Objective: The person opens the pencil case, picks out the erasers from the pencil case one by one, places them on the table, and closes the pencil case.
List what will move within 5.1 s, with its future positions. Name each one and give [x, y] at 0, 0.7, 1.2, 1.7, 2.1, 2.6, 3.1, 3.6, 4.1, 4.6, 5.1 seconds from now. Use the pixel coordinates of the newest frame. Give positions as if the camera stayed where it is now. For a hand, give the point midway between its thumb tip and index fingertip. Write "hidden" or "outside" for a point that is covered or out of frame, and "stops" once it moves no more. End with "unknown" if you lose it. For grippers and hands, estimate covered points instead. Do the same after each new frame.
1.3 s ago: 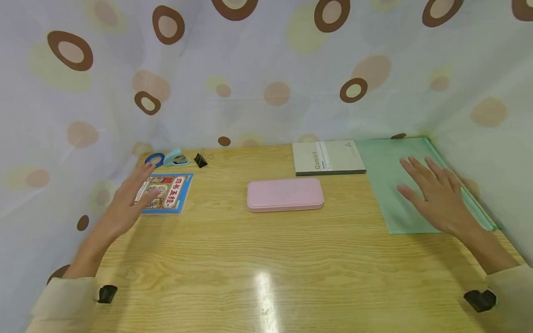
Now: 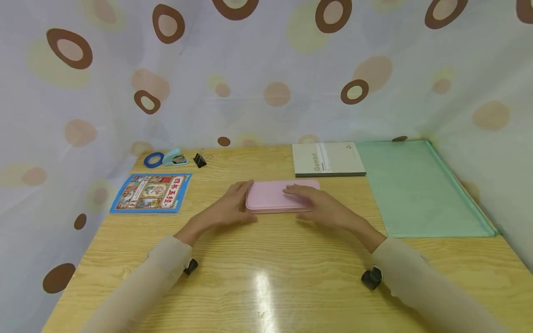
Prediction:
pink pencil case: [283, 196] [283, 194] [281, 192] [281, 191] [281, 191] [281, 192] [283, 194] [284, 189] [283, 185] stops
right hand: [296, 202] [287, 200] [285, 196] [287, 196] [287, 196] [290, 195] [312, 181] [323, 161] [321, 163] [318, 169] [296, 185]

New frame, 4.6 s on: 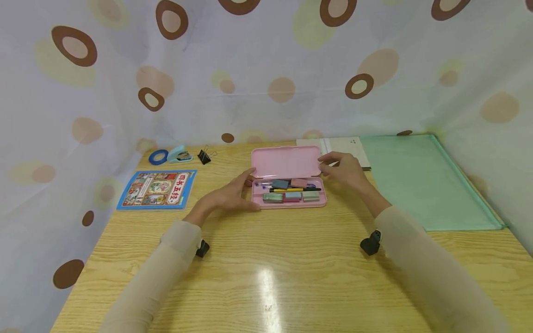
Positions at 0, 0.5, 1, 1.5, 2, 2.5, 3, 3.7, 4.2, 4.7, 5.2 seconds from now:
dusty pink eraser: [298, 183] [298, 183] [298, 183] [319, 171] [338, 174] stops
dark blue eraser: [280, 184] [280, 184] [280, 184] [280, 184] [280, 184] [280, 184] [280, 184] [280, 184] [281, 184] [315, 174] [356, 172]
right hand: [323, 165] [301, 181] [299, 182] [321, 170] [338, 173] [337, 176] [333, 174] [288, 183] [288, 184] [321, 174] [359, 173]

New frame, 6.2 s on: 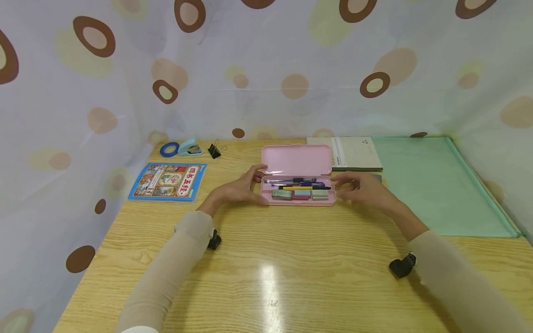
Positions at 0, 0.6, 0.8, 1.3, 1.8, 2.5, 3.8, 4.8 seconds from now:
pale green eraser: [320, 192] [320, 193] [320, 191] [340, 181] [347, 186] hidden hidden hidden
right hand: [338, 186] [324, 192] [325, 190] [344, 182] [349, 185] [335, 189] [327, 195] [323, 195]

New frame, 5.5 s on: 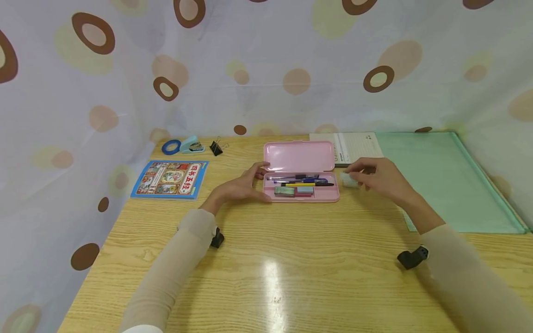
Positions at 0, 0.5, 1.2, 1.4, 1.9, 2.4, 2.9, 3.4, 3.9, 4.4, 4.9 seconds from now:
off-white eraser: [349, 180] [373, 179] stops
light blue eraser: [305, 190] [305, 190] [305, 190] [305, 190] [305, 190] [305, 190] [305, 190] [304, 189] [315, 187] [345, 186] [353, 192]
right hand: [350, 174] [376, 176] [378, 180] [378, 181] [372, 177] [336, 183] [315, 187] [314, 188] [323, 188] [350, 185] [360, 192]

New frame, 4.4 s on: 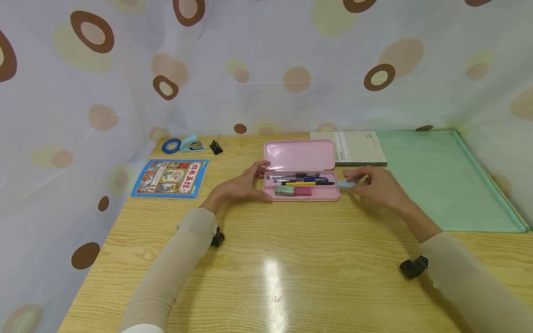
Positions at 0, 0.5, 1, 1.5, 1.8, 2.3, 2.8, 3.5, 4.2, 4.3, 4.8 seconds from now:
red eraser: [303, 191] [303, 191] [303, 191] [303, 191] [303, 191] [303, 191] [303, 191] [303, 192] [304, 192] [308, 191] [341, 184]
right hand: [351, 184] [360, 191] [357, 189] [348, 184] [331, 189] [310, 192] [310, 193] [308, 191] [311, 189] [314, 187] [345, 182]

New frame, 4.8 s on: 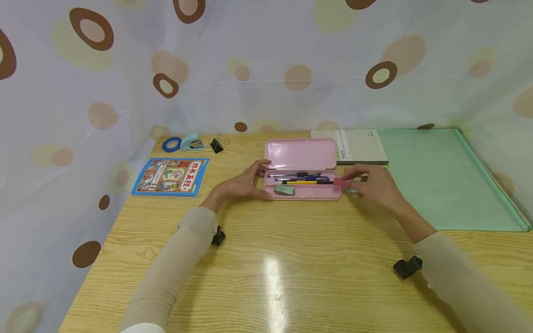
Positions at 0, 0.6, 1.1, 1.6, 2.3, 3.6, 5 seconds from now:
red eraser: [342, 183] [378, 190] [376, 193] [375, 191] hidden [376, 191] hidden
green wrapped eraser: [285, 190] [285, 190] [285, 190] [285, 190] [285, 190] [283, 190] [359, 195]
right hand: [347, 181] [383, 187] [382, 190] [380, 185] [330, 185] [297, 190] [371, 193]

